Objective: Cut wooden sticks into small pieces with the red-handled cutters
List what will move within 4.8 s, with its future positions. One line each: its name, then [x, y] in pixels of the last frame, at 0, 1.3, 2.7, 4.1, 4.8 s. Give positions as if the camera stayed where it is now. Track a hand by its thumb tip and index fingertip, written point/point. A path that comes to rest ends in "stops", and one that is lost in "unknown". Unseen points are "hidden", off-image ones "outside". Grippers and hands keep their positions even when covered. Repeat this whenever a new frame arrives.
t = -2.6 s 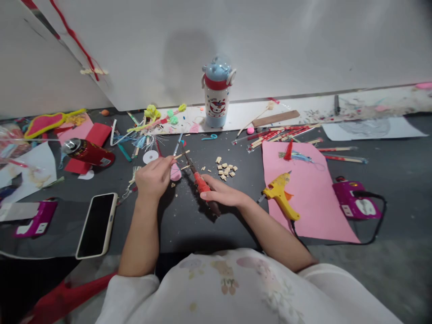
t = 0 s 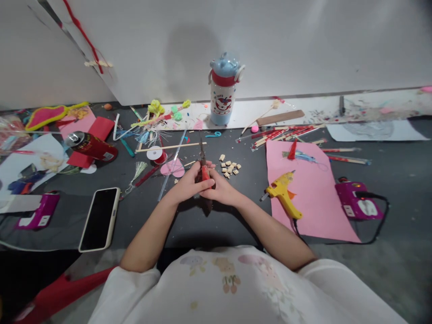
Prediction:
red-handled cutters: [205, 171] [202, 171] [210, 160] hidden [206, 175]
long thin wooden stick: [171, 147] [166, 150] [165, 157] [183, 175] [163, 164]
left hand: [213, 182]/[213, 165] [215, 187]/[213, 170] [179, 154]/[181, 150] [200, 166]/[201, 169] [177, 153]/[178, 151]
right hand: [198, 194]/[200, 176] [198, 194]/[198, 177] [207, 182]/[204, 174] unknown

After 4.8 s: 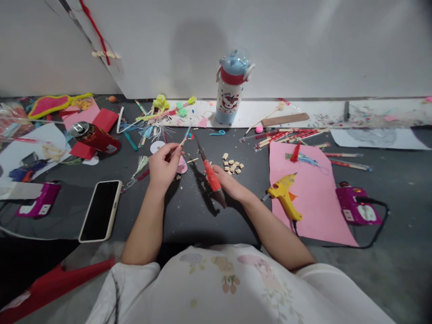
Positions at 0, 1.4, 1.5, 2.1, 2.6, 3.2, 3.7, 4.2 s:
long thin wooden stick: [167, 158] [174, 158] [174, 158] [175, 152] [173, 149] [178, 146] [178, 147] [172, 156]
left hand: [182, 148]/[182, 147] [187, 156]/[190, 154] [187, 156]/[189, 154] [186, 154]/[183, 157] [215, 176]/[214, 164] [216, 181]/[215, 165] [215, 178]/[214, 163] [186, 157]/[188, 150]

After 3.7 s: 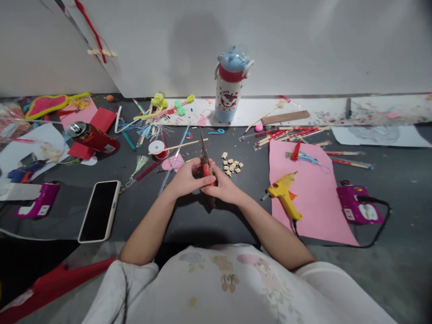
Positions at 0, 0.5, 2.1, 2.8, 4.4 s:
long thin wooden stick: [175, 147] [170, 156] [180, 141] [181, 139] [171, 145]
left hand: [214, 178]/[212, 163] [185, 157]/[186, 150] [203, 165]/[202, 158] [219, 185]/[215, 162] [183, 156]/[184, 144]
right hand: [201, 189]/[203, 172] [201, 196]/[206, 181] [202, 181]/[207, 175] [200, 182]/[205, 171] [209, 174]/[208, 175]

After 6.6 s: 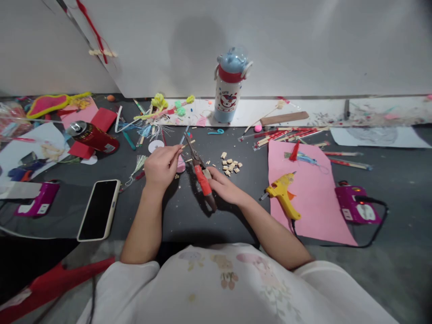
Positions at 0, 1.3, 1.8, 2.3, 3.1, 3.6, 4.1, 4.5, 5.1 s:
left hand: [180, 154]/[183, 147] [182, 154]/[183, 147] [212, 168]/[209, 164] [218, 179]/[214, 167] [190, 159]/[192, 150] [182, 158]/[181, 151] [181, 159]/[181, 154] [181, 158]/[182, 154] [185, 155]/[182, 153]

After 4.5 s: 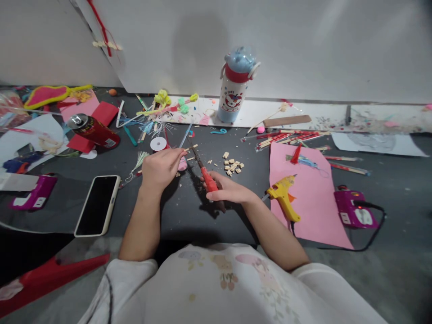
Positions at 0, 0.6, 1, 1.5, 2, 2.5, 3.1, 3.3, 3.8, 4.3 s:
red-handled cutters: [206, 176] [204, 168] [204, 168] [203, 167] [204, 169] [205, 167] [204, 168] [204, 168] [206, 165] [202, 168]
long thin wooden stick: [171, 156] [176, 145] [176, 143] [177, 144] [177, 145] [178, 144] [177, 145] [177, 145] [181, 140] [171, 148]
left hand: [183, 156]/[185, 152] [188, 152]/[185, 151] [221, 182]/[216, 158] [220, 183]/[215, 165] [219, 184]/[214, 167] [221, 184]/[217, 165] [220, 182]/[216, 170] [220, 182]/[216, 171] [218, 178]/[216, 160] [185, 153]/[184, 146]
right hand: [205, 197]/[206, 185] [199, 189]/[206, 177] [199, 193]/[202, 172] [197, 194]/[201, 166] [198, 195]/[200, 171] [200, 194]/[201, 176] [200, 194]/[199, 175] [200, 194]/[199, 177] [201, 189]/[204, 173] [201, 192]/[210, 178]

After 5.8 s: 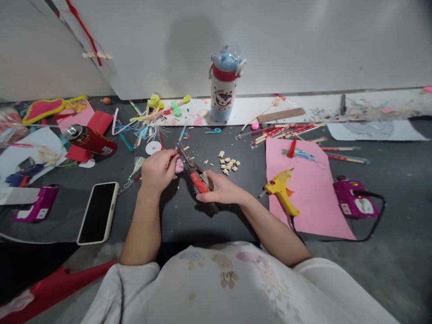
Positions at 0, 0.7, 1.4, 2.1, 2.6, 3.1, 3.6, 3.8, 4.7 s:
red-handled cutters: [196, 176] [203, 165] [201, 164] [197, 172] [196, 175] [196, 175] [201, 169] stops
long thin wooden stick: [163, 158] [174, 141] [172, 146] [167, 153] [165, 157] [165, 158] [167, 146] [170, 142] [168, 146]
left hand: [178, 157]/[179, 153] [213, 180]/[212, 161] [214, 177]/[211, 165] [179, 157]/[178, 147] [175, 159]/[177, 153] [175, 160]/[178, 154] [184, 161]/[183, 159] [207, 172]/[205, 156] [213, 177]/[210, 166]
right hand: [196, 198]/[206, 187] [198, 187]/[199, 172] [197, 187]/[196, 169] [195, 196]/[204, 181] [197, 201]/[203, 182] [197, 200]/[204, 184] [197, 190]/[205, 180] [198, 187]/[200, 176] [197, 189]/[194, 175]

